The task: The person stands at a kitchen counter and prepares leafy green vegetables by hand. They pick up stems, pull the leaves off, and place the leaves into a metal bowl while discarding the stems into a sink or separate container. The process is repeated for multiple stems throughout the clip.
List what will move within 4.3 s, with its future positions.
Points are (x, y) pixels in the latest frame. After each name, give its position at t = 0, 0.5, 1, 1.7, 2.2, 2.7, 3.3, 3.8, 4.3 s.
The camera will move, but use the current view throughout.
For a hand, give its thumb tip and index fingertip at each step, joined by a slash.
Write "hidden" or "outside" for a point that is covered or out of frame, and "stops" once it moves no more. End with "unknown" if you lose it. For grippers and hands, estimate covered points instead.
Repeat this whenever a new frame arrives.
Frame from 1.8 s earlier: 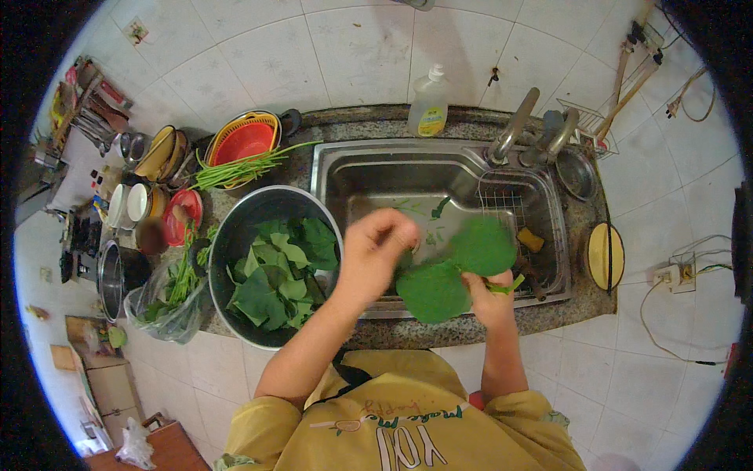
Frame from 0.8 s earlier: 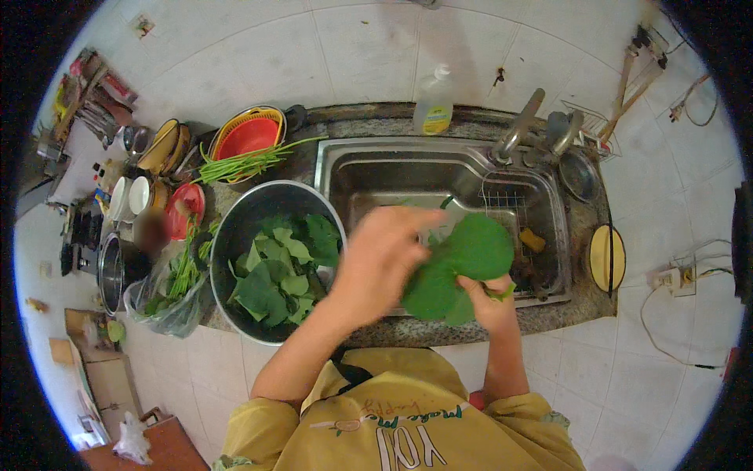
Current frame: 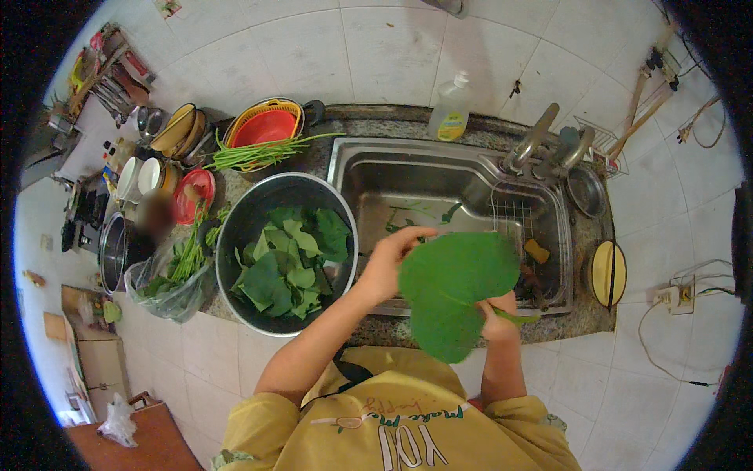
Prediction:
bunch of leafy green stems: (459, 286) (467, 280) (454, 273) (470, 271) (454, 256) (454, 269) (429, 285) (435, 301) (437, 277)
left hand: (429, 244)/(436, 240) (425, 276)/(431, 242) (402, 252)/(403, 235) (394, 238)/(398, 240) (446, 280)/(441, 256) (332, 217)/(352, 215) (394, 246)/(406, 230) (413, 290)/(425, 265) (373, 281)/(379, 264)
right hand: (467, 296)/(465, 284) (477, 290)/(480, 279) (478, 289)/(480, 289) (481, 288)/(476, 284) (469, 281)/(454, 269) (467, 286)/(457, 275) (446, 277)/(442, 282) (434, 285)/(429, 286) (482, 242)/(459, 262)

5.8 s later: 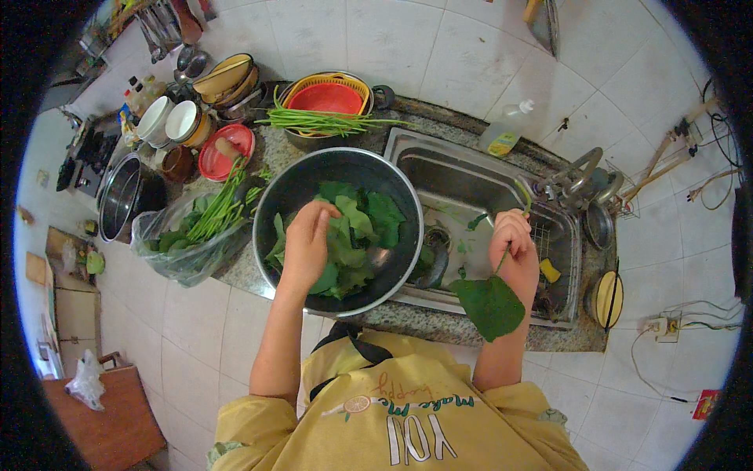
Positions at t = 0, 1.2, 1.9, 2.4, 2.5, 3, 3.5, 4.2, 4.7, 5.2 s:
bunch of leafy green stems: (497, 280) (452, 250) (449, 183) (316, 115) (315, 120) (302, 120) hidden hidden hidden hidden
long green leaf stem: hidden hidden hidden hidden hidden hidden (227, 214) (260, 195) (289, 193) (349, 195)
left hand: (326, 211)/(331, 216) (399, 283)/(411, 283) (339, 275)/(342, 243) (260, 283)/(267, 273) (252, 286)/(259, 276) (240, 279)/(247, 269) (219, 219)/(216, 218) (223, 216)/(220, 206) (226, 210)/(242, 197) (241, 214)/(248, 194)
right hand: (527, 213)/(531, 224) (481, 227)/(461, 230) (430, 182)/(425, 176) (316, 107)/(316, 105) (319, 111)/(320, 109) (300, 116)/(304, 105) (286, 191)/(281, 184) (252, 204)/(249, 190) (378, 173)/(363, 179) (303, 213)/(311, 208)

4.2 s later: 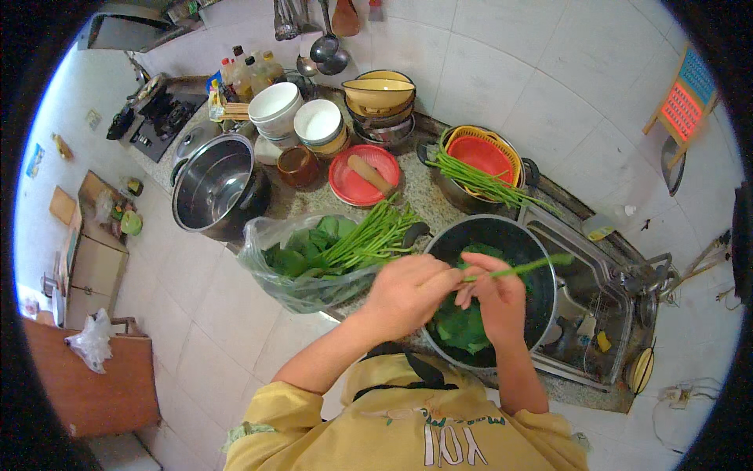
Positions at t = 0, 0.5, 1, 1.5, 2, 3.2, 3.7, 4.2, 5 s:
long green leaf stem: (500, 273) (520, 276) (562, 290) (489, 298) (488, 313) (524, 267) (536, 199) (497, 172) hidden
left hand: (445, 279)/(453, 271) (454, 275)/(466, 263) (454, 277)/(461, 258) (478, 296)/(486, 280) (479, 309)/(482, 299) (451, 292)/(456, 307) (368, 296)/(376, 303) (326, 316)/(335, 321) (440, 305)/(437, 295)
right hand: (481, 275)/(472, 258) (583, 278)/(568, 277) (519, 293)/(524, 290) (498, 316)/(509, 312) (490, 329)/(490, 315) (493, 319)/(491, 310) (486, 172)/(479, 155) (455, 155)/(447, 148) (444, 317)/(437, 296)

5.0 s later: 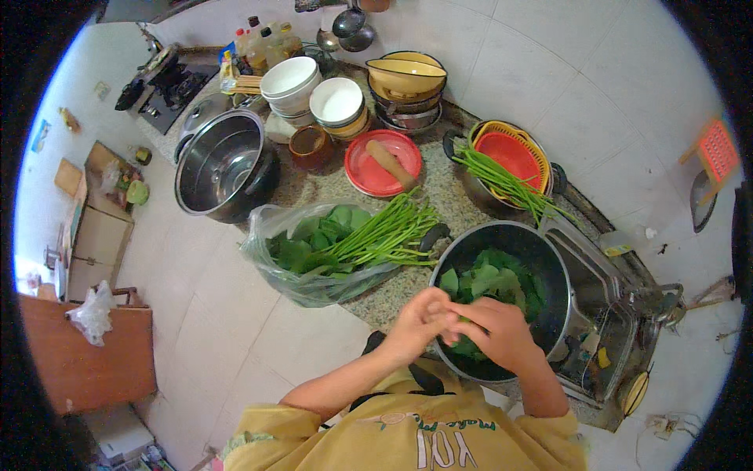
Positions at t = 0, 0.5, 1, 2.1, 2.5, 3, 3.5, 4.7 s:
pair of leafy green stems: hidden (377, 224) (361, 220) (279, 219) (202, 208) (351, 228) (433, 253) (543, 354)
left hand: (453, 318)/(451, 306) (371, 232)/(368, 221) (350, 233)/(346, 228) (290, 234)/(291, 223) (189, 205)/(187, 194) (363, 241)/(373, 225) (363, 258)/(371, 235) (533, 351)/(534, 344)
right hand: (456, 332)/(451, 309) (602, 355)/(611, 349) (609, 329)/(612, 321) (353, 260)/(336, 233) (354, 261)/(336, 239) (396, 231)/(392, 218) (515, 239)/(508, 234) (570, 349)/(566, 343)

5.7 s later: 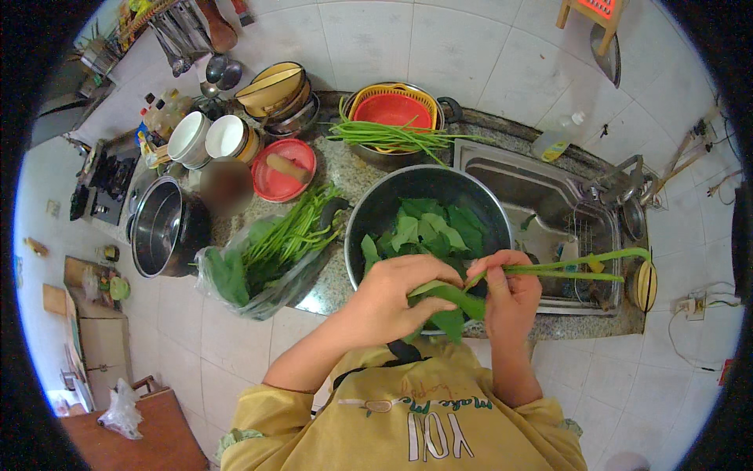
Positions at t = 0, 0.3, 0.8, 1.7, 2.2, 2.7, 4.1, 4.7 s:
pair of leafy green stems: (476, 283) (458, 275) (458, 274) (450, 273) (479, 269) (465, 259) (454, 270) (465, 270)
left hand: (445, 304)/(452, 277) (441, 266)/(435, 256) (422, 233)/(448, 253) (439, 273)/(445, 230) (412, 261)/(430, 222) (407, 275)/(416, 207) (418, 270)/(412, 208) (388, 246)/(395, 220)
right hand: (493, 263)/(491, 259) (481, 272)/(475, 268) (486, 252)/(483, 249) (485, 252)/(484, 247) (516, 241)/(518, 244) (520, 242)/(528, 242) (480, 284)/(499, 280) (484, 267)/(502, 267)

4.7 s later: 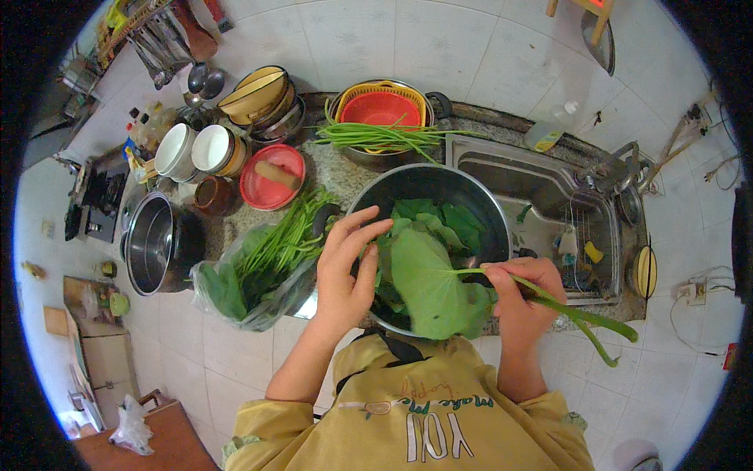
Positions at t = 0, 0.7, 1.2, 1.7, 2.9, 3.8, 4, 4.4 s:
pair of leafy green stems: (465, 277) (483, 274) (534, 211) (459, 135) (413, 231) (477, 281) (470, 289) (465, 291)
left hand: (384, 256)/(390, 228) (435, 278)/(443, 273) (418, 267)/(413, 228) (381, 310)/(381, 281) (372, 228)/(378, 215) (436, 295)/(449, 264) (429, 263)/(440, 269) (420, 250)/(440, 257)
right hand: (484, 273)/(502, 272) (513, 245)/(507, 242) (508, 207)/(509, 191) (409, 131)/(408, 127) (436, 256)/(442, 240) (503, 212)/(490, 214) (488, 224)/(474, 225) (486, 225)/(471, 229)

